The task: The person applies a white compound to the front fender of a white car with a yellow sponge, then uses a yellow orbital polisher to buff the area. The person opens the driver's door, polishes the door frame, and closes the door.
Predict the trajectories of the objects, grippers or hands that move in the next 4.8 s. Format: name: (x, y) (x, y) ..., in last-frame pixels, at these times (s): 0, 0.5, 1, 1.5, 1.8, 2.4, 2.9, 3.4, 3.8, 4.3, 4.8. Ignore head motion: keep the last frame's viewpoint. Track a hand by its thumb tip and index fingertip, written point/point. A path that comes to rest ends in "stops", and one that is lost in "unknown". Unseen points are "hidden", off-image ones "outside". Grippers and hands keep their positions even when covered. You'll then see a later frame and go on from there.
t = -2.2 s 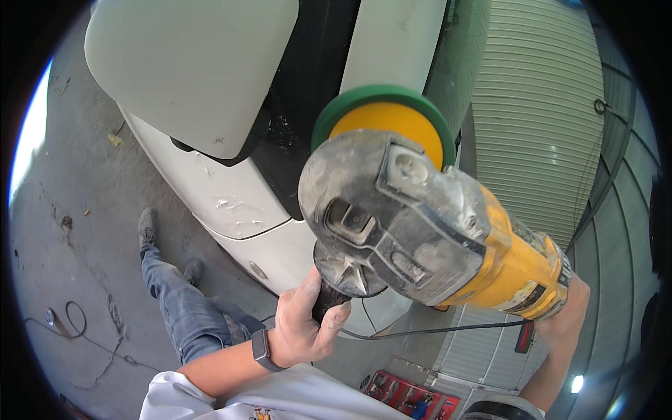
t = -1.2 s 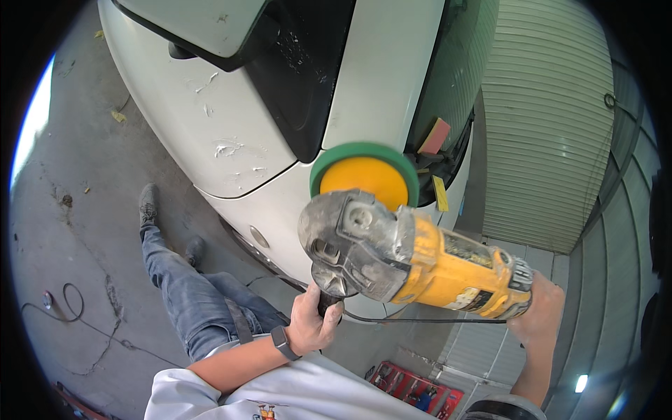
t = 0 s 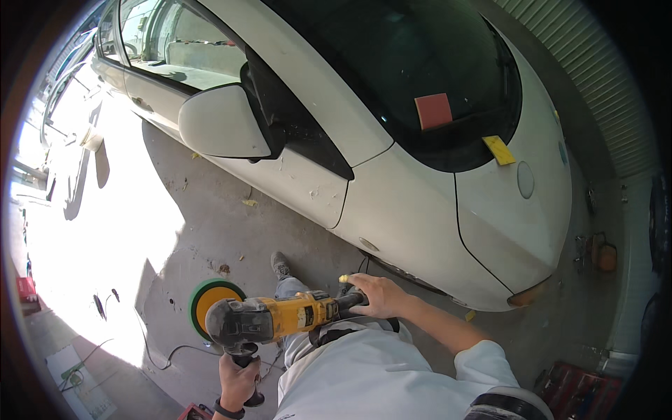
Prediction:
yellow DeWalt polisher with green pad: (271, 318) (201, 265) (275, 258) (299, 350) (290, 371) (320, 366) (400, 352) (401, 339) (430, 336) (476, 262) (426, 192)
white car front door with side mirror: (187, 105) (187, 105) (187, 105) (228, 122) (238, 117) (170, 193) (173, 257) (160, 275) (206, 280) stops
left hand: (260, 359)/(257, 358) (170, 290)/(168, 290) (184, 199)/(183, 185) (157, 116)/(156, 113) (156, 116)/(154, 117) (113, 245)/(110, 248) (139, 332)/(137, 335) (160, 349)/(147, 345) (372, 349)/(376, 351) (417, 297)/(415, 279) (403, 235)/(401, 222)
right hand: (354, 310)/(346, 280) (267, 297)/(270, 286) (300, 318)/(308, 321) (265, 372)/(263, 373) (251, 388)/(250, 388) (279, 406)/(279, 403) outside outside (470, 409)/(474, 403) (568, 329)/(573, 299) (565, 182)/(543, 149)

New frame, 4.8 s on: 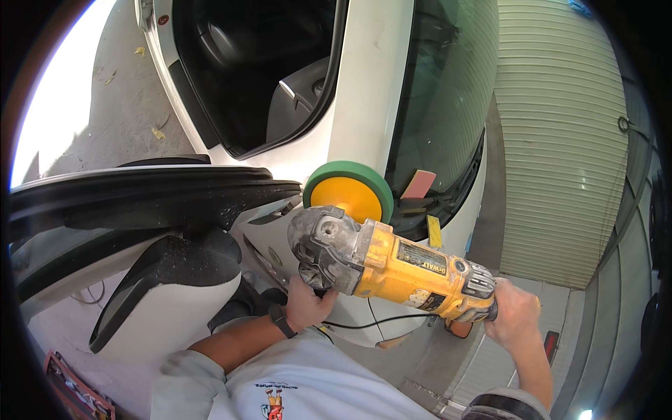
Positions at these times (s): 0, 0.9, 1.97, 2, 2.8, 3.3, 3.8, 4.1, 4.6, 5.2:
yellow DeWalt polisher with green pad: (380, 260) (421, 173) (429, 147) (428, 156) (395, 237) (389, 248) (367, 253) (343, 295) (257, 362) (210, 355)
left hand: (339, 286)/(342, 273) (356, 220)/(362, 201) (368, 201)/(370, 188) (369, 210)/(371, 197) (358, 273)/(356, 254) (359, 279)/(354, 257) (338, 286)/(336, 273) (313, 330)/(311, 335) (242, 403)/(233, 395) (197, 404)/(185, 385)
right hand: (489, 309)/(491, 284) (546, 237)/(552, 214) (555, 213)/(557, 187) (553, 217)/(555, 192) (520, 270)/(527, 250) (515, 271)/(519, 249) (498, 277)/(496, 254) (467, 317)/(461, 298) (350, 352)/(340, 330) (338, 209)/(345, 188)

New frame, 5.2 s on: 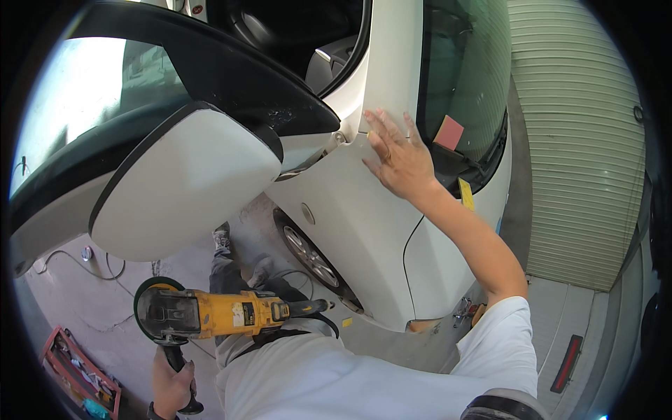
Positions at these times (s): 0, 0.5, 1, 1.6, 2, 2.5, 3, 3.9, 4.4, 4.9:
yellow DeWalt polisher with green pad: (215, 314) (218, 319) (223, 314) (224, 310) (223, 308) (232, 312) (322, 301) (409, 194) (424, 172) (445, 41)
left hand: (189, 368)/(180, 346) (200, 371)/(190, 352) (202, 363)/(193, 348) (203, 362)/(192, 343) (203, 362)/(191, 342) (208, 363)/(194, 343) (288, 352)/(295, 317) (366, 220)/(361, 197) (377, 211)/(376, 187) (389, 92)/(383, 81)
right hand: (369, 153)/(376, 130) (370, 143)/(375, 122) (375, 153)/(370, 131) (375, 146)/(364, 115) (391, 174)/(381, 142) (316, 299)/(303, 272) (354, 334)/(356, 309) (518, 272)/(537, 209) (547, 245)/(566, 190) (595, 131)/(588, 98)

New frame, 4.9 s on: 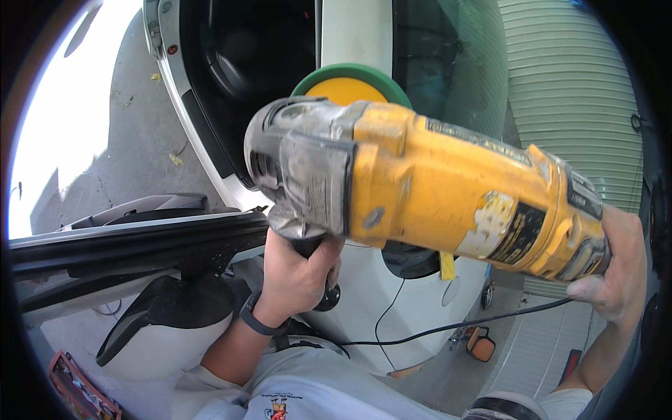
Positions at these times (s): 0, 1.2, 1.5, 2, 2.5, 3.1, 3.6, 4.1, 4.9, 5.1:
yellow DeWalt polisher with green pad: (410, 178) (384, 286) (368, 316) (370, 321) (372, 315) (416, 128) (375, 285) (359, 242) (365, 300) (363, 319)
left hand: (342, 239)/(338, 223) (340, 316)/(334, 298) (343, 333)/(338, 319) (345, 338)/(336, 320) (345, 333)/(337, 315) (328, 193)/(333, 198) (328, 312)/(325, 307) (302, 272)/(300, 273) (320, 312)/(320, 316) (326, 333)/(327, 334)
right hand: (556, 304)/(577, 222) (488, 359)/(527, 294) (465, 370)/(502, 316) (465, 367)/(497, 316) (469, 363)/(500, 310) (567, 261)/(563, 200) (483, 342)/(502, 287) (467, 315)/(494, 261) (450, 347)/(486, 308) (445, 358)/(472, 318)

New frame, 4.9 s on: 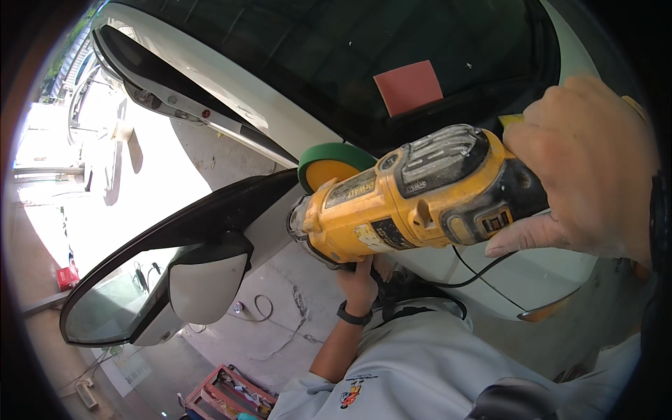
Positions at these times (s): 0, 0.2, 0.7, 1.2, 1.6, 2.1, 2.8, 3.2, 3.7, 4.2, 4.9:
yellow DeWalt polisher with green pad: (362, 213) (400, 241) (273, 97) (338, 153) (267, 36) (404, 238) (291, 357) (264, 349) (259, 345) (271, 348) (282, 342)
left hand: (366, 246)/(372, 252) (393, 272)/(399, 273) (266, 180)/(276, 196) (315, 226)/(317, 222) (222, 125)/(222, 154) (372, 295)/(367, 299) (286, 398)/(284, 397) (263, 372)/(262, 372) (259, 366)/(259, 365) (268, 367)/(270, 365) (279, 362)/(279, 365)
right hand: (500, 263)/(559, 166) (521, 287)/(560, 199) (502, 177)/(503, 89) (494, 157)/(495, 108) (419, 44)/(459, 50) (524, 251)/(535, 216) (356, 311)/(362, 282) (347, 149)/(387, 116) (369, 137)/(399, 117) (355, 140)/(392, 123) (347, 159)/(385, 131)

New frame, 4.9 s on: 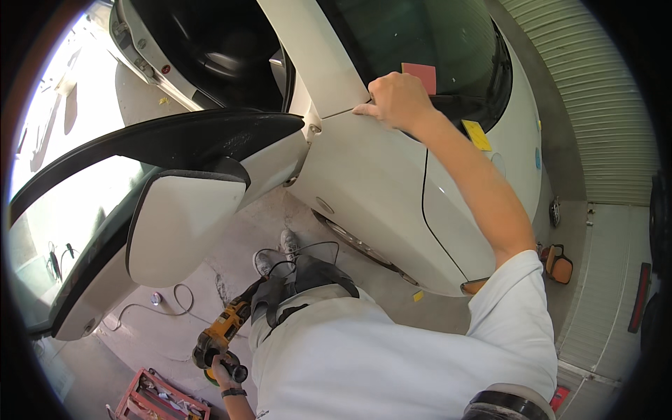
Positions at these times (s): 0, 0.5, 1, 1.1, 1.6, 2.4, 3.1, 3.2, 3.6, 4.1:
yellow DeWalt polisher with green pad: (220, 331) (222, 340) (207, 346) hidden hidden hidden hidden hidden hidden hidden
white car front door with side mirror: (121, 236) (121, 236) (103, 257) (106, 250) (110, 171) (184, 42) stops
right hand: (348, 120)/(387, 106) (355, 89)/(352, 74) (72, 265)/(61, 268) (72, 254)/(62, 258) (63, 156)/(48, 150) (220, 4)/outside outside outside (294, 5)/outside outside

